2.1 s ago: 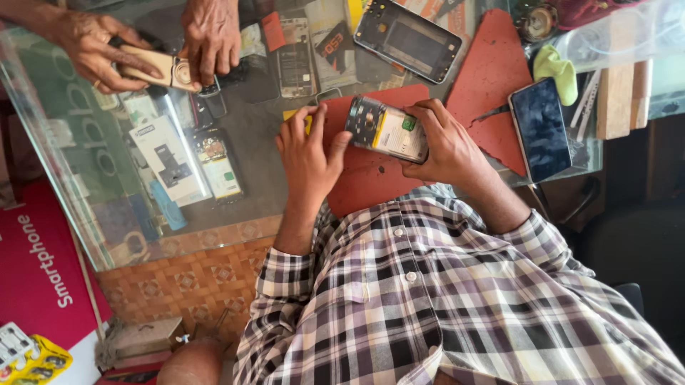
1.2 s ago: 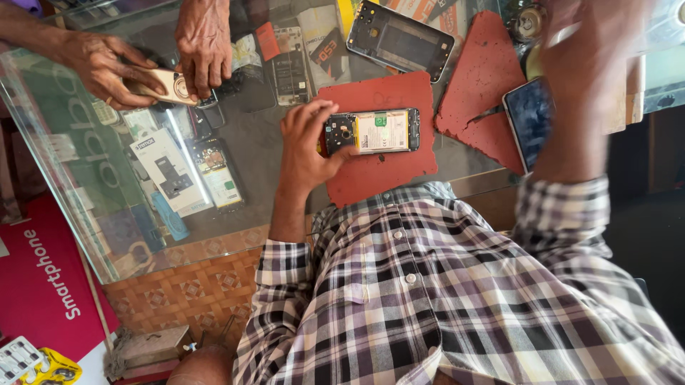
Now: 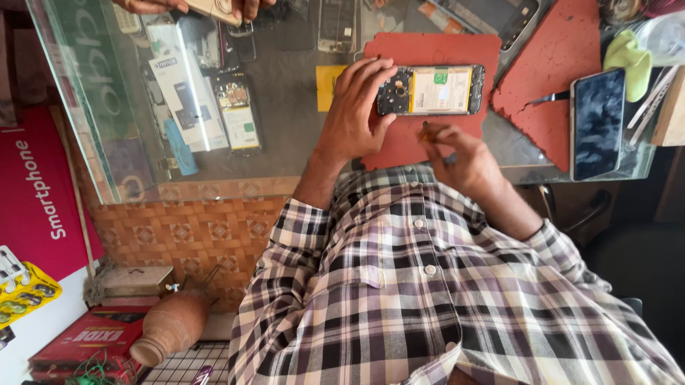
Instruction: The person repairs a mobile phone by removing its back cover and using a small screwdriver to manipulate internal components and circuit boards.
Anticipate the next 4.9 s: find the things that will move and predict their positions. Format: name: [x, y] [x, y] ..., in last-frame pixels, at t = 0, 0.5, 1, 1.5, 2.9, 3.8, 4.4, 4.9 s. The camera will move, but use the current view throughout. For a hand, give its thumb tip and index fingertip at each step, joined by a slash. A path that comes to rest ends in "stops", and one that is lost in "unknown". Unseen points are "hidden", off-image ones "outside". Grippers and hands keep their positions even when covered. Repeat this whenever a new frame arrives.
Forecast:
small orange screwdriver: [430, 134] [430, 106] [412, 108] [410, 104] [425, 100] [430, 85] [405, 88] [409, 83]
left hand: [395, 116]/[391, 67] [397, 118]/[391, 68] [400, 117]/[391, 66] [395, 118]/[391, 69] [396, 119]/[394, 104] [378, 97]/[378, 88] stops
right hand: [425, 141]/[442, 132] [420, 114]/[445, 104] [412, 116]/[422, 101] [409, 112]/[432, 97] [423, 108]/[440, 85] [422, 96]/[452, 71] [412, 97]/[413, 93] [408, 94]/[417, 72]

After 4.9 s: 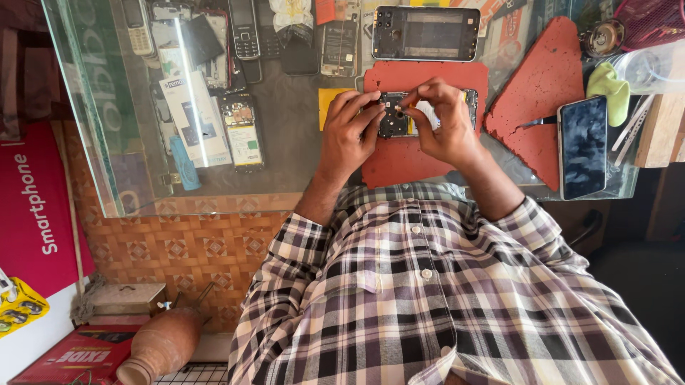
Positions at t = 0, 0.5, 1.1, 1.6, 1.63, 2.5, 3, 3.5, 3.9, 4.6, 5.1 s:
small orange screwdriver: [410, 101] [421, 98] [428, 94] [424, 97] [424, 97] [420, 99] [417, 104] [421, 96] [438, 91] [417, 95] [413, 98]
left hand: [380, 114]/[380, 105] [380, 115]/[381, 106] [387, 118]/[389, 107] [389, 116]/[391, 104] [389, 116]/[391, 104] [390, 111]/[392, 100] [398, 54]/[414, 35] [391, 116]/[394, 92] [397, 120]/[398, 97] [397, 122]/[385, 82] [391, 114]/[380, 79]
right hand: [409, 111]/[418, 91] [408, 108]/[429, 83] [426, 104]/[447, 76] [423, 106]/[441, 78] [423, 106]/[440, 78] [419, 108]/[435, 83] [414, 119]/[425, 101] [415, 106]/[431, 80] [429, 99]/[460, 64] [414, 100]/[425, 89] [418, 99]/[425, 81]

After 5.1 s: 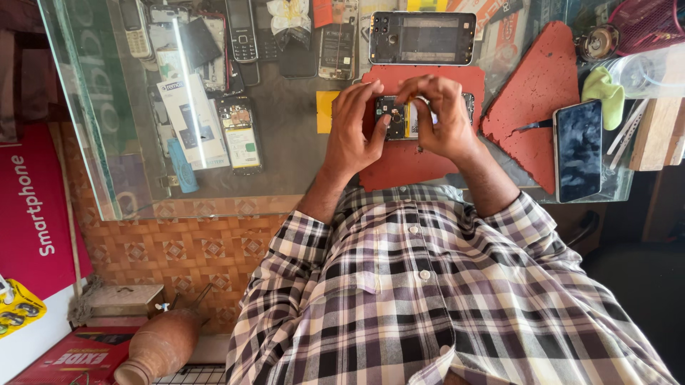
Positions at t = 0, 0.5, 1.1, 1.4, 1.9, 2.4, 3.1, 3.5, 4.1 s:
small orange screwdriver: [410, 101] [415, 90] [415, 94] [416, 93] [469, 30] [467, 53] [436, 78] [429, 83] [412, 88]
left hand: [388, 117]/[378, 82] [387, 118]/[377, 83] [387, 117]/[378, 83] [388, 117]/[379, 83] [389, 117]/[379, 84] [400, 138]/[383, 82] stops
right hand: [415, 102]/[422, 84] [404, 99]/[422, 79] [417, 99]/[429, 79] [416, 98]/[431, 73] [455, 42]/[478, 17] [455, 55]/[464, 41] [426, 87]/[458, 54] [421, 93]/[449, 66] [410, 101]/[419, 86]

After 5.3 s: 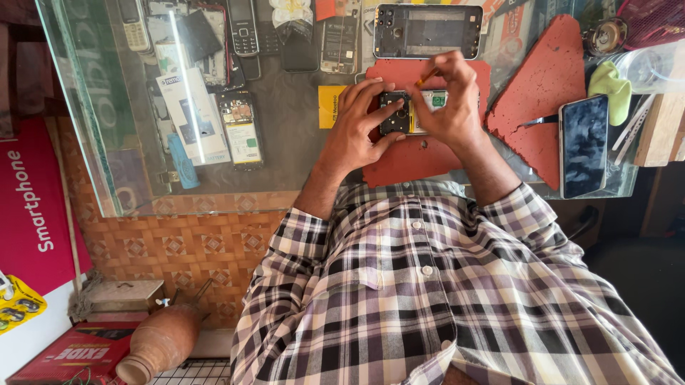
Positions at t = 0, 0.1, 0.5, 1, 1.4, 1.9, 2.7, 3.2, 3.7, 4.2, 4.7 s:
opened smartphone with exposed battery: [427, 112] [428, 112] [428, 113] [429, 115] [431, 113] [430, 113] [434, 112] [439, 108] [446, 110] [445, 109] [436, 111]
small orange screwdriver: [425, 78] [423, 75] [426, 78] [479, 24] [485, 40] [415, 90] [400, 103] hidden hidden hidden [411, 89]
left hand: [403, 140]/[402, 104] [403, 140]/[402, 105] [404, 141]/[402, 106] [404, 139]/[390, 85] [401, 138]/[385, 80] [400, 144]/[377, 76] [395, 140]/[388, 83] [402, 136]/[389, 80] [408, 131]/[396, 77] [404, 129]/[396, 83] [388, 115]/[385, 72]
right hand: [416, 83]/[441, 55] [417, 82]/[438, 54] [418, 87]/[437, 52] [465, 34]/[480, 13] [472, 44]/[478, 35] [406, 102]/[431, 79] [390, 115]/[403, 99] [400, 123]/[401, 106] [411, 126]/[407, 104] [410, 120]/[405, 103] [410, 96]/[426, 74]

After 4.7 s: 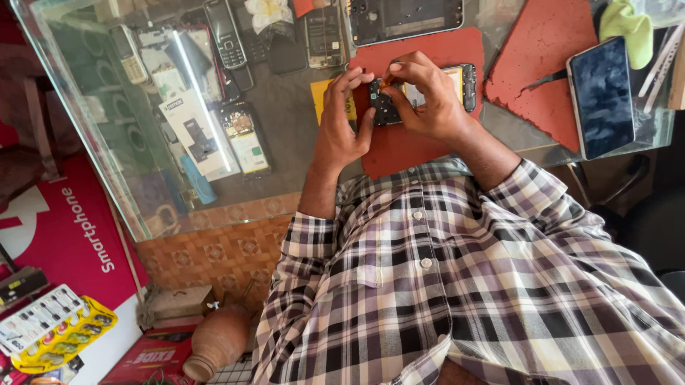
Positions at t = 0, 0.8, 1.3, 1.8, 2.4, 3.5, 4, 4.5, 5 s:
opened smartphone with exposed battery: [423, 95] [424, 92] [421, 96] [417, 81] stops
small orange screwdriver: [384, 82] [386, 78] [446, 16] [487, 21] [526, 26] [488, 2] stops
white keypad phone: hidden hidden hidden hidden hidden [307, 236] [427, 85] [433, 67] [441, 73]
left hand: [372, 110]/[358, 70] [374, 108]/[359, 66] [371, 106]/[363, 76] [312, 133]/[312, 123] [356, 160]/[351, 155] [306, 246]/[311, 241] [431, 112]/[429, 101] [444, 97]/[436, 78] [421, 95]/[440, 77]
right hand: [388, 88]/[393, 66] [391, 88]/[393, 59] [432, 25]/outside unknown

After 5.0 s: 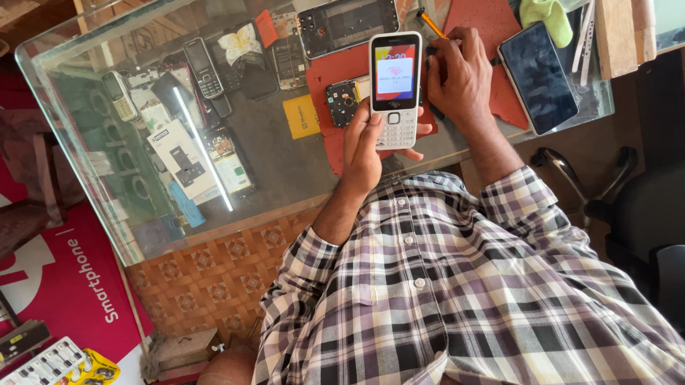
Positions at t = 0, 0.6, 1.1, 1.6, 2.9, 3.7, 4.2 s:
small orange screwdriver: [432, 26] [485, 12] [409, 3] [414, 6] [402, 39] [380, 61] [366, 75]
white keypad phone: [394, 91] [316, 113] [316, 124] [317, 126] [310, 236] [300, 269] [260, 180]
left hand: [378, 113]/[395, 95] [338, 152]/[326, 115] [338, 160]/[325, 126] [330, 153]/[324, 128] [295, 245]/[314, 230] [294, 277]/[294, 270] [265, 190]/[268, 184]
right hand: [435, 59]/[438, 44] [475, 27]/outside [405, 11]/outside [406, 19]/outside [390, 55]/[432, 15] [405, 9]/[397, 4] [363, 90]/[380, 57]

